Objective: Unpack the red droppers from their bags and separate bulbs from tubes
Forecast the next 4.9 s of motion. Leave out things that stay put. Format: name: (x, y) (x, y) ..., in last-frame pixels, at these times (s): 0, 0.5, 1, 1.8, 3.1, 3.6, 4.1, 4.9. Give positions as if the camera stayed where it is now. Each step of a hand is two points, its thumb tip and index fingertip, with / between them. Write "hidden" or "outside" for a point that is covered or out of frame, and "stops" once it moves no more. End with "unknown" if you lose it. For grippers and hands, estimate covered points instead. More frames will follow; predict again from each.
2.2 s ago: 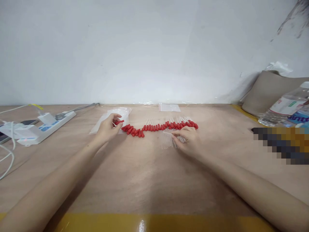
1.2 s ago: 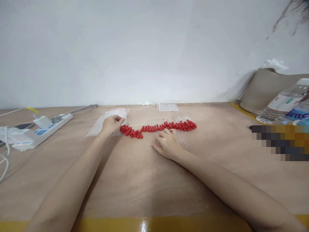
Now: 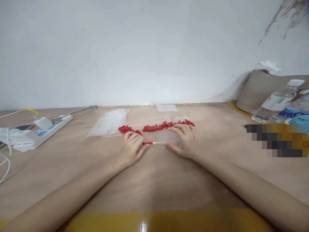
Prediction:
red dropper bulb: (149, 143) (149, 147) (152, 152) (137, 141) hidden hidden hidden hidden
clear dropper tube: (160, 143) (158, 147) (157, 152) (164, 136) (153, 139) hidden hidden hidden
red dropper bulb: (146, 129) (146, 129) (146, 129) (146, 129) (146, 129) (146, 128) (150, 143) (153, 149)
clear dropper tube: hidden hidden hidden hidden (149, 122) (148, 122) (161, 142) (159, 148)
left hand: (148, 144)/(147, 144) (151, 150)/(150, 143) (154, 152)/(154, 155) (135, 141)/(139, 142) (142, 127)/(139, 129) (150, 121)/(145, 123) (149, 144)/(146, 144) (155, 148)/(157, 147)
right hand: (167, 143)/(169, 130) (161, 148)/(159, 146) (161, 153)/(159, 152) (174, 140)/(168, 136) (148, 147)/(155, 142) (158, 134)/(159, 130) (164, 146)/(164, 134) (164, 147)/(161, 147)

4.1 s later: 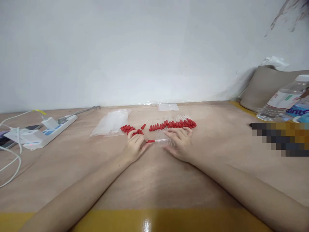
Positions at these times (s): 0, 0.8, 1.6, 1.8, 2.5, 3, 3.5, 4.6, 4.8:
red dropper bulb: (150, 141) (153, 147) (141, 141) (122, 118) (120, 125) hidden hidden hidden hidden
clear dropper tube: (162, 140) (160, 147) (165, 140) (163, 131) (151, 139) hidden hidden hidden hidden
red dropper bulb: (143, 126) (143, 126) (143, 126) (143, 126) (143, 126) (143, 125) (142, 124) (152, 148) (151, 150)
clear dropper tube: (148, 120) (148, 120) (148, 120) (148, 120) (148, 120) (148, 119) (153, 121) (159, 148) (158, 150)
left hand: (150, 143)/(147, 143) (156, 147)/(158, 145) (142, 140)/(144, 140) (122, 121)/(125, 118) (125, 124)/(124, 126) (145, 125)/(141, 126) (144, 127)/(143, 127) (156, 148)/(157, 147) (154, 150)/(156, 150)
right hand: (165, 145)/(165, 133) (164, 146)/(162, 146) (172, 143)/(168, 140) (170, 138)/(165, 133) (152, 141)/(153, 141) (146, 145)/(153, 140) (172, 133)/(173, 124) (163, 148)/(161, 148) (164, 150)/(162, 149)

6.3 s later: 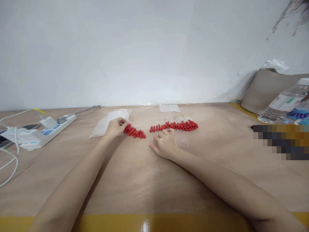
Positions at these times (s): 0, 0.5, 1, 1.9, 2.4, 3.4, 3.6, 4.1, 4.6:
red dropper bulb: (151, 130) (151, 129) (149, 126) (156, 150) (155, 154) (127, 120) (128, 124) hidden hidden
clear dropper tube: (153, 122) (153, 122) (155, 116) (161, 150) (161, 154) (155, 135) (154, 139) hidden hidden
left hand: (128, 123)/(127, 124) (152, 127)/(148, 129) (148, 128)/(146, 129) (158, 151)/(159, 147) (156, 154)/(157, 153) (129, 122)/(127, 120) (132, 126)/(130, 125) (132, 120)/(130, 121) (157, 129)/(151, 131)
right hand: (150, 144)/(156, 141) (164, 135)/(168, 136) (175, 138)/(175, 131) (164, 150)/(163, 150) (166, 154)/(164, 153) (158, 134)/(157, 135) (156, 138)/(157, 138) (145, 144)/(153, 141) (178, 134)/(178, 135)

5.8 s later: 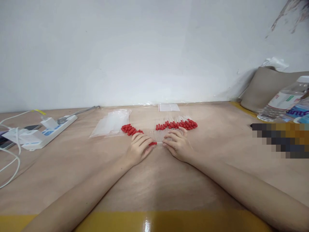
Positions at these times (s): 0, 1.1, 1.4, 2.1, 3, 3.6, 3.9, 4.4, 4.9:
red dropper bulb: (153, 143) (154, 148) (154, 149) (124, 120) (123, 123) hidden hidden hidden hidden
clear dropper tube: (161, 143) (161, 148) (161, 149) (170, 130) (153, 140) hidden hidden hidden hidden
red dropper bulb: (157, 128) (157, 128) (157, 128) (157, 128) (157, 128) (157, 128) (157, 127) (150, 117) (151, 140)
clear dropper tube: hidden hidden hidden hidden hidden hidden hidden (152, 110) (162, 140)
left hand: (153, 146)/(155, 141) (155, 149)/(156, 148) (156, 149)/(156, 150) (123, 123)/(126, 120) (128, 120)/(128, 122) (150, 124)/(148, 125) (159, 128)/(153, 128) (152, 121)/(149, 123) (148, 143)/(147, 143)
right hand: (165, 143)/(163, 143) (169, 148)/(163, 150) (171, 149)/(163, 151) (175, 133)/(170, 130) (148, 145)/(153, 142) (144, 149)/(150, 145) (144, 148)/(150, 144) (168, 132)/(167, 132) (164, 142)/(163, 134)

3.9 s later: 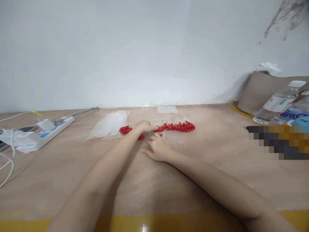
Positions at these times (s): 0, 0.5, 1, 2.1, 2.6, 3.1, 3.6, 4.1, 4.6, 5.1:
red dropper bulb: (155, 130) (149, 120) (149, 143) (154, 150) (145, 150) (122, 119) (126, 124) (125, 125) hidden hidden
clear dropper tube: hidden (151, 112) (160, 142) (159, 150) (163, 148) (162, 133) (153, 141) hidden hidden hidden
left hand: (157, 130)/(151, 130) (150, 123)/(147, 125) (146, 145)/(145, 146) (155, 149)/(156, 149) (147, 149)/(148, 151) (122, 121)/(123, 117) (129, 125)/(127, 123) (130, 124)/(128, 125) (154, 129)/(151, 130) (156, 124)/(153, 128)
right hand: (142, 151)/(148, 146) (166, 134)/(165, 134) (162, 145)/(161, 136) (163, 151)/(161, 150) (171, 148)/(164, 148) (167, 136)/(163, 134) (153, 142)/(155, 144) (143, 149)/(151, 144) (173, 135)/(174, 133) (181, 138)/(180, 138)

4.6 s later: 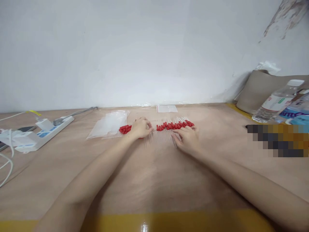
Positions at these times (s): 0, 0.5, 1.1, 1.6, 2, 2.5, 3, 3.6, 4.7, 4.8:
red dropper bulb: (157, 128) (156, 124) (153, 146) (155, 145) (157, 149) (156, 152) (154, 156) (130, 129) hidden hidden
clear dropper tube: hidden (158, 119) (165, 146) (164, 145) (162, 149) (162, 152) (160, 156) (177, 132) (174, 138) hidden
left hand: (154, 129)/(151, 129) (156, 123)/(152, 127) (150, 148)/(148, 150) (155, 149)/(156, 142) (158, 149)/(159, 148) (157, 151)/(158, 152) (154, 155)/(156, 157) (128, 130)/(133, 128) (142, 125)/(142, 126) (149, 126)/(148, 127)
right hand: (173, 134)/(173, 133) (181, 138)/(179, 137) (170, 150)/(167, 137) (167, 147)/(166, 146) (166, 149)/(166, 149) (168, 152)/(166, 151) (172, 154)/(162, 158) (183, 136)/(178, 131) (173, 141)/(179, 143) (173, 141)/(179, 144)

